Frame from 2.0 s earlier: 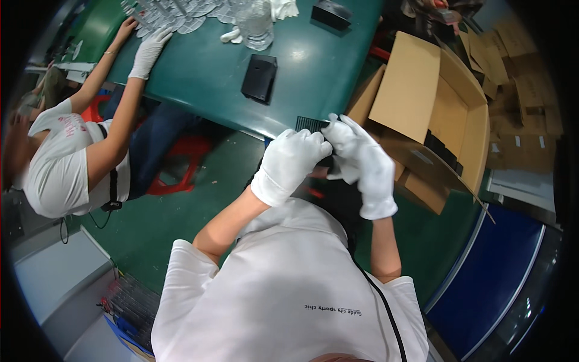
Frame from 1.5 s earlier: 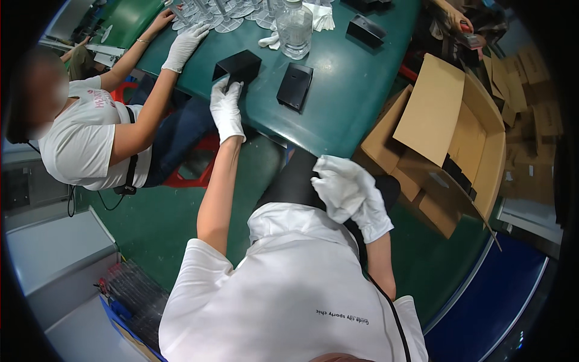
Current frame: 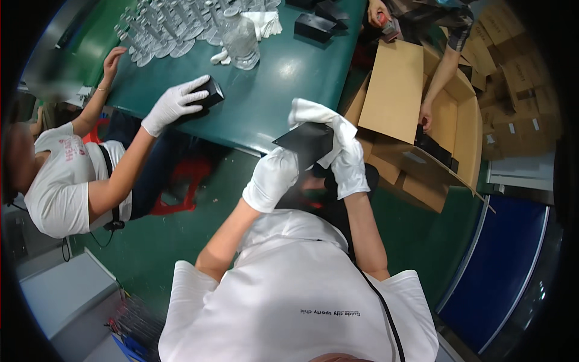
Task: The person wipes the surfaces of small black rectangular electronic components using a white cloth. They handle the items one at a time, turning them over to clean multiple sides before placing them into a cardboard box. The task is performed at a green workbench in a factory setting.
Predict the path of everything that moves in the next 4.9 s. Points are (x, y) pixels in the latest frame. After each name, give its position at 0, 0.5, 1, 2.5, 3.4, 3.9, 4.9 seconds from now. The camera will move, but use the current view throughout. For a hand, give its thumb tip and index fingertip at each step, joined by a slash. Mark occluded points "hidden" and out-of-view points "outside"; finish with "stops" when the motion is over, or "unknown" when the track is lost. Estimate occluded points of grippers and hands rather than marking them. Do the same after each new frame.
white wiping cloth: (326, 122) (298, 141) (340, 122) (265, 107) (340, 189) (328, 185) (355, 159)
black rectangular plastic housing: (306, 143) (300, 140) (294, 138) (266, 130) (265, 112) (207, 86) (173, 31)
left hand: (292, 165)/(289, 166) (294, 168)/(297, 152) (285, 162)/(284, 164) (282, 136)/(285, 128) (271, 124)/(274, 114) (201, 90)/(189, 87) (242, 122)/(250, 119)
right hand: (342, 118)/(316, 116) (275, 168)/(268, 149) (350, 150)/(349, 134) (284, 117)/(277, 107) (365, 181)/(350, 172) (359, 173)/(334, 170) (394, 154)/(364, 137)

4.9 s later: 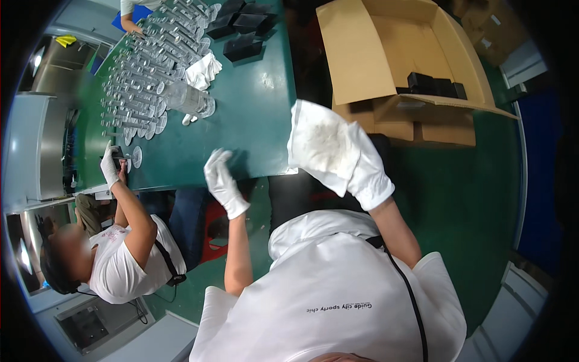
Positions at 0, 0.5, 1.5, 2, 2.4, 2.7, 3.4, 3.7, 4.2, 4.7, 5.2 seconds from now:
white wiping cloth: (321, 145) (330, 139) (323, 125) (329, 128) (305, 135) (314, 140) (325, 151) (326, 130) (245, 97) (297, 168) (294, 120)
black rectangular plastic housing: (242, 48) (242, 48) (242, 48) (242, 48) (242, 48) (242, 48) (244, 46) (257, 114) (259, 134) (259, 121) (285, 140)
clear plastic bottle: (188, 100) (188, 100) (260, 111) (278, 120) (208, 103) (194, 98) stops
left hand: (223, 161)/(228, 155) (264, 146)/(265, 148) (267, 121)/(248, 97) (265, 129)/(276, 107) (229, 101)/(204, 95) (206, 97)/(178, 97) (254, 52)/(224, 46) (262, 124)/(245, 92) (252, 143)/(269, 130) (246, 137)/(260, 126) (295, 161)/(291, 146)
right hand: (356, 119)/(322, 119) (346, 120)/(317, 109) (344, 104)/(318, 94) (351, 103)/(324, 96) (328, 107)/(293, 105) (329, 116)/(303, 114) (337, 130)/(316, 126) (339, 112)/(316, 106) (243, 120)/(231, 110) (297, 175)/(290, 162) (301, 104)/(279, 109)

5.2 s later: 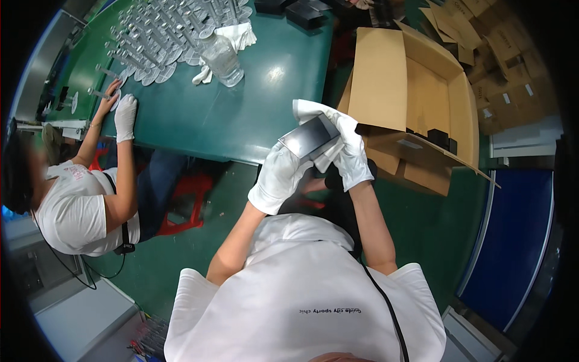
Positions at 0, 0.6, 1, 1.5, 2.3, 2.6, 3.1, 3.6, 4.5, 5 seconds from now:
white wiping cloth: (327, 122) (297, 137) (321, 153) (289, 120) (289, 96) (278, 119) (330, 142) (325, 169) (326, 176) (313, 97)
black rectangular plastic housing: (309, 137) (291, 136) (279, 136) (261, 143) (284, 136) (288, 139) (289, 134) (181, 113) hidden hidden
black rectangular plastic housing: (306, 14) (306, 14) (306, 14) (306, 14) (306, 14) (306, 14) (306, 14) (306, 14) (296, 41) (250, 126)
left hand: (307, 160)/(310, 145) (297, 170)/(295, 153) (286, 153)/(286, 148) (281, 160)/(279, 143) (279, 157)/(285, 150) (294, 149)/(296, 141) (295, 154)/(294, 143) (198, 127)/(185, 124) (300, 50)/(273, 28) (230, 165)/(237, 161)
right hand: (343, 111)/(315, 105) (277, 160)/(277, 148) (339, 150)/(341, 130) (269, 145)/(266, 124) (298, 131)/(289, 123) (296, 130)/(286, 119) (355, 123)/(336, 127) (357, 147)/(329, 147) (349, 164)/(329, 154) (323, 89)/(305, 80)

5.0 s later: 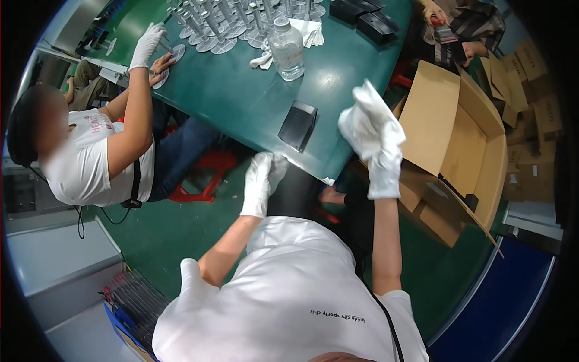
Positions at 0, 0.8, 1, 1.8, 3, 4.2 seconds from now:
white wiping cloth: (368, 119) (305, 195) (368, 156) (326, 152) (332, 183) (335, 183)
black rectangular plastic housing: (298, 125) (291, 134) (307, 139) hidden (321, 130) (264, 92)
left hand: (267, 157)/(273, 154) (268, 132)/(285, 130) (307, 155)/(307, 152) (314, 180)/(323, 164) (318, 148)/(322, 146) (267, 114)/(266, 106)
right hand: (382, 116)/(365, 100) (306, 194)/(299, 181) (377, 160)/(368, 151) (302, 176)/(299, 149) (361, 179)/(350, 171) (365, 173)/(352, 158)

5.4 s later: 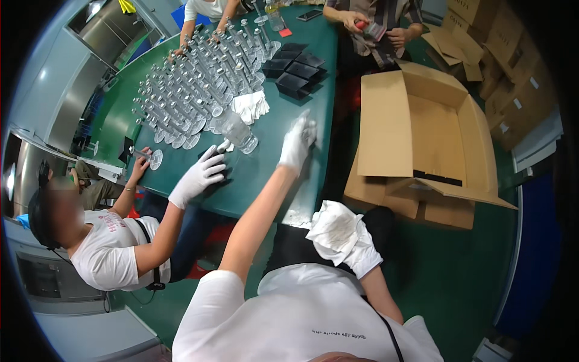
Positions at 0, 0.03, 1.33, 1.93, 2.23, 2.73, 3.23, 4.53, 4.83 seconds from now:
white wiping cloth: (333, 230) (334, 230) (281, 196) (332, 188) (337, 195) (291, 218) (330, 166) (277, 200) (290, 216)
black rectangular plastic housing: (293, 86) (293, 86) (290, 180) (314, 208) (312, 209) (312, 198) (293, 197) (283, 185) (228, 175)
left hand: (297, 117)/(305, 116) (303, 106)/(311, 105) (266, 199)/(285, 191) (314, 226)/(316, 216) (310, 224)/(315, 212) (310, 219)/(307, 210) (272, 197)/(295, 192) (274, 205)/(280, 197) (213, 185)/(220, 182)
right hand: (361, 210)/(331, 208) (363, 209)/(331, 206) (275, 230)/(263, 212) (337, 193)/(332, 184) (331, 197)/(323, 184) (274, 236)/(272, 220) (329, 182)/(326, 167) (287, 219)/(274, 209) (306, 219)/(298, 212)

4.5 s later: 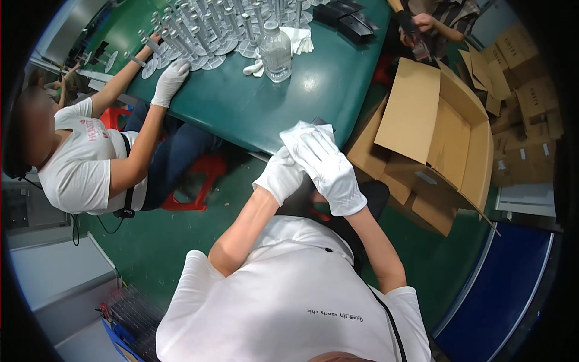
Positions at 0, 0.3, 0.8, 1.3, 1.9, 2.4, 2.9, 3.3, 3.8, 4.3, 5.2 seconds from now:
white wiping cloth: (306, 138) (313, 159) (337, 182) (355, 186) (353, 173) (308, 121) (333, 193) (367, 162) (365, 136) (311, 172) (317, 168)
black rectangular plastic housing: (317, 125) (252, 97) (226, 98) hidden hidden hidden hidden hidden hidden hidden hidden
black rectangular plastic housing: (357, 27) (357, 27) (357, 27) (355, 42) (314, 96) (324, 111) (337, 134) (376, 163) (368, 162) (341, 144) (324, 145)
left hand: (291, 143)/(301, 138) (229, 105)/(239, 103) (290, 108)/(298, 105) (340, 31)/(351, 38) (284, 97)/(292, 100) (290, 142)/(306, 138) (299, 143)/(312, 136) (334, 182)/(341, 170) (330, 175)/(341, 163) (314, 170)/(315, 168) (296, 160)/(298, 157)
right hand: (309, 162)/(301, 147) (329, 168)/(322, 158) (360, 178)/(346, 173) (373, 186)/(360, 180) (332, 170)/(340, 159) (297, 130)/(300, 110) (342, 184)/(338, 175) (382, 158)/(368, 146) (350, 158)/(363, 136) (321, 185)/(320, 168) (330, 180)/(328, 168)

